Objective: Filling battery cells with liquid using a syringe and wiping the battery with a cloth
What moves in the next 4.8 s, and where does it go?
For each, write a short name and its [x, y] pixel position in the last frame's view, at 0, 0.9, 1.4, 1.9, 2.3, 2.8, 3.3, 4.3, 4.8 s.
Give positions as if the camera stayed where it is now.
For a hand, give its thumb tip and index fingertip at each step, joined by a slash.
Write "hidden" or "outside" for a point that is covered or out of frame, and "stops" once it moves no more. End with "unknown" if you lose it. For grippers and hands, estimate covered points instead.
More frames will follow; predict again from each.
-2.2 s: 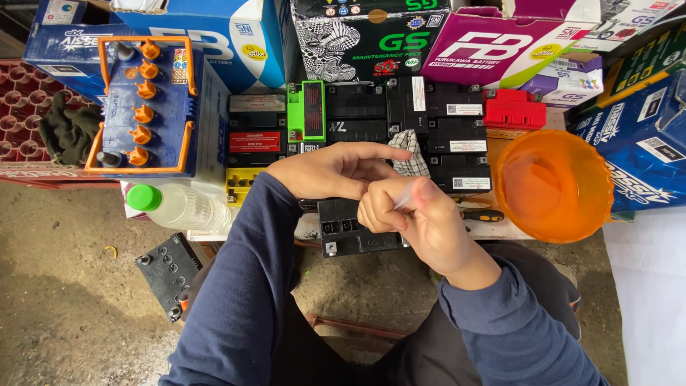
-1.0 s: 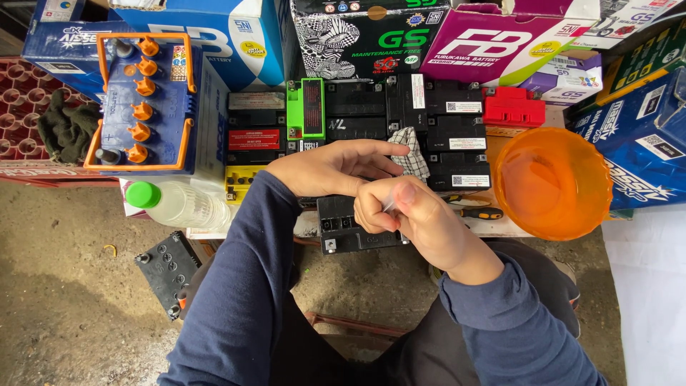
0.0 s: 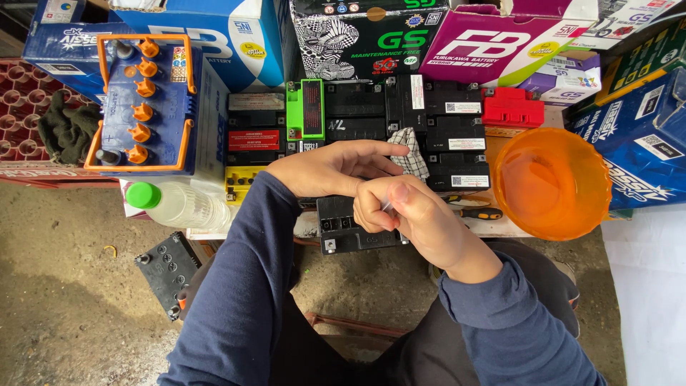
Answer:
clear plastic syringe: [387, 207] [386, 208] [385, 209] [385, 209] [385, 211] [388, 215] [394, 215] [425, 205] [455, 197]
left hand: [376, 195]/[406, 150] [377, 195]/[406, 147] [382, 200]/[402, 180] [380, 203]/[402, 179] [379, 195]/[407, 152] stops
right hand: [388, 185]/[390, 222] [393, 195]/[359, 198] [392, 187]/[367, 178] [391, 183]/[370, 176] [383, 191]/[361, 194] [384, 199]/[380, 231] [387, 196]/[399, 228] [439, 189]/[428, 223] [475, 175]/[456, 217]

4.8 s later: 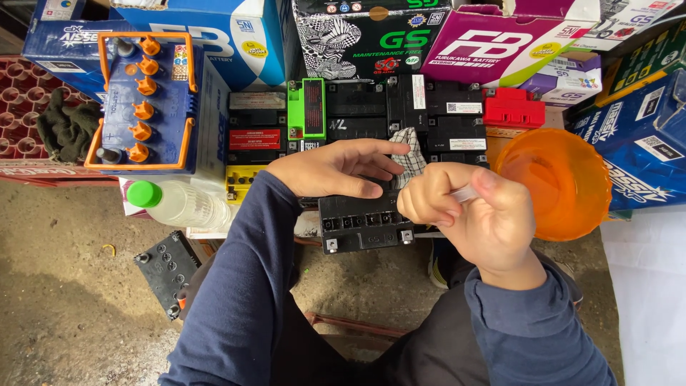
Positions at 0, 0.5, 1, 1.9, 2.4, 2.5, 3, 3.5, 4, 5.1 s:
clear plastic syringe: [459, 195] [444, 201] [442, 202] [440, 204] [440, 204] [440, 204] [452, 199] [443, 200] [450, 196] [458, 183]
right hand: [479, 173]/[459, 215] [457, 181]/[445, 219] [453, 184]/[442, 220] [445, 186]/[443, 224] [445, 185]/[445, 221] [444, 187]/[444, 223] [464, 179]/[456, 217] [450, 184]/[450, 219] [459, 180]/[454, 215] [468, 162]/[461, 202]

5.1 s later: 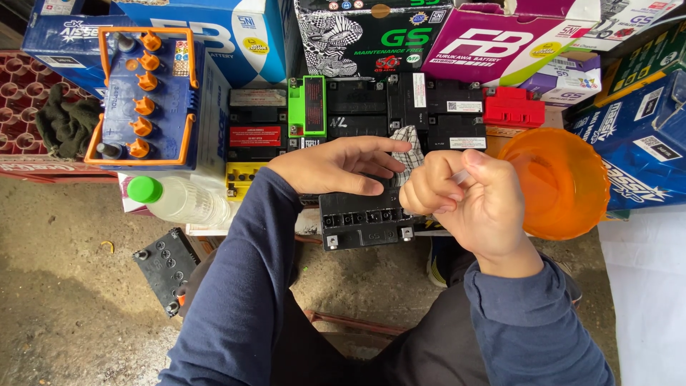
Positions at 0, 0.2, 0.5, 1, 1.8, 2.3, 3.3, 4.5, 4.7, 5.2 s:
clear plastic syringe: [458, 178] [458, 178] [458, 178] [444, 196] [436, 204] [430, 209] [427, 208] stops
right hand: [468, 157]/[460, 197] [468, 157]/[460, 197] [467, 157]/[460, 197] [448, 173]/[448, 213] [433, 187]/[440, 221] [425, 197]/[436, 226] [420, 194]/[412, 211] [416, 195]/[403, 188] [416, 195]/[404, 183] [399, 220]/[392, 210]

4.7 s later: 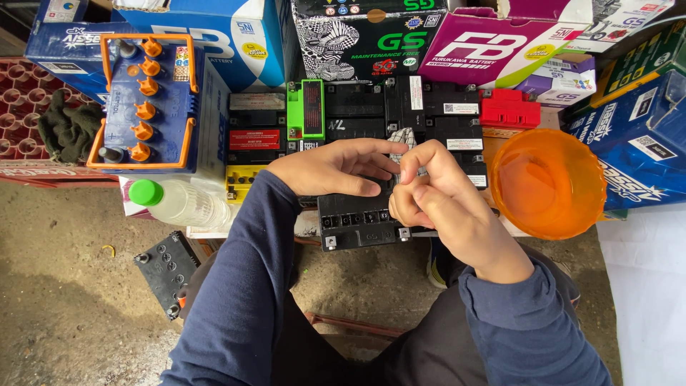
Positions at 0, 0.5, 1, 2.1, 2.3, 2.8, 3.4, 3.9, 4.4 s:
clear plastic syringe: [420, 204] [420, 208] [424, 206] [420, 202] [420, 204] [424, 202] [442, 184] [441, 172] [435, 173]
left hand: [380, 193]/[409, 148] [375, 194]/[405, 149] [375, 194]/[406, 150] [371, 191]/[397, 148] [370, 190]/[396, 148] [370, 189]/[396, 146] [370, 182]/[397, 140] [370, 178]/[395, 133] [370, 166]/[392, 123]
right hand: [412, 194]/[400, 182] [396, 219]/[389, 208] [414, 221]/[400, 170] [415, 211]/[397, 183] [417, 212]/[395, 183] [420, 210]/[401, 176] [443, 184]/[449, 162] [442, 172]/[445, 130] [438, 174]/[442, 130]

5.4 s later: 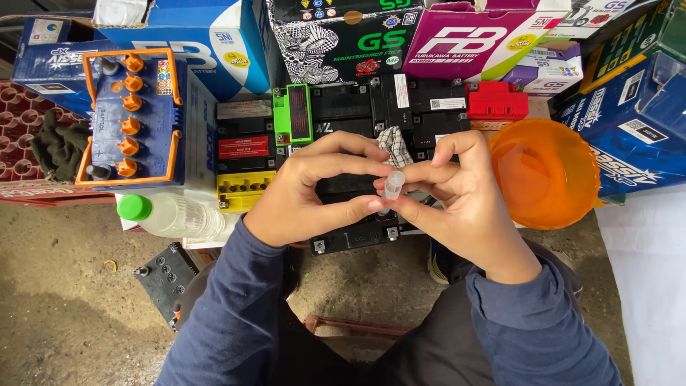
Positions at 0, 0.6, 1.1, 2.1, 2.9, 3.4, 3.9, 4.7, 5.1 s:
left hand: [380, 204]/[389, 170] [386, 219]/[392, 184] [385, 214]/[392, 192] [388, 207]/[394, 195] [386, 201]/[393, 189] [385, 200]/[391, 188] [386, 196]/[392, 184] [389, 191]/[390, 174] [374, 191]/[385, 155]
right hand: [392, 201]/[441, 170] [395, 209]/[443, 180] [389, 212]/[440, 183] [390, 214]/[439, 187] [389, 212]/[435, 191] [389, 211]/[435, 193] [388, 210]/[436, 195] [386, 211]/[436, 193] [388, 215]/[404, 166]

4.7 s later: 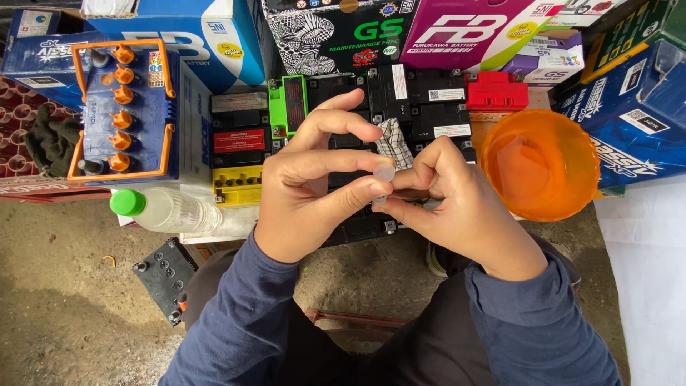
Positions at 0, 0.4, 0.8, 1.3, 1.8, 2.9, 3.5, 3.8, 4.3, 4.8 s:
clear plastic syringe: [383, 181] [383, 178] [408, 181] [419, 178] [415, 184] [345, 193] [341, 200] [339, 202] [338, 204] [336, 207]
left hand: [383, 182]/[385, 164] [368, 182]/[379, 145] [349, 146]/[364, 130] [364, 161]/[371, 142] [405, 200]/[412, 165] [320, 107]/[330, 99] [340, 140]/[349, 133] [342, 144]/[350, 136] stops
right hand: [382, 203]/[432, 184] [383, 207]/[400, 156] [396, 201]/[382, 179] [402, 199]/[393, 179] [397, 204]/[395, 187] [349, 215]/[362, 161] [347, 219]/[351, 176] [350, 220]/[350, 179] [350, 218]/[349, 178] [347, 219]/[342, 183]

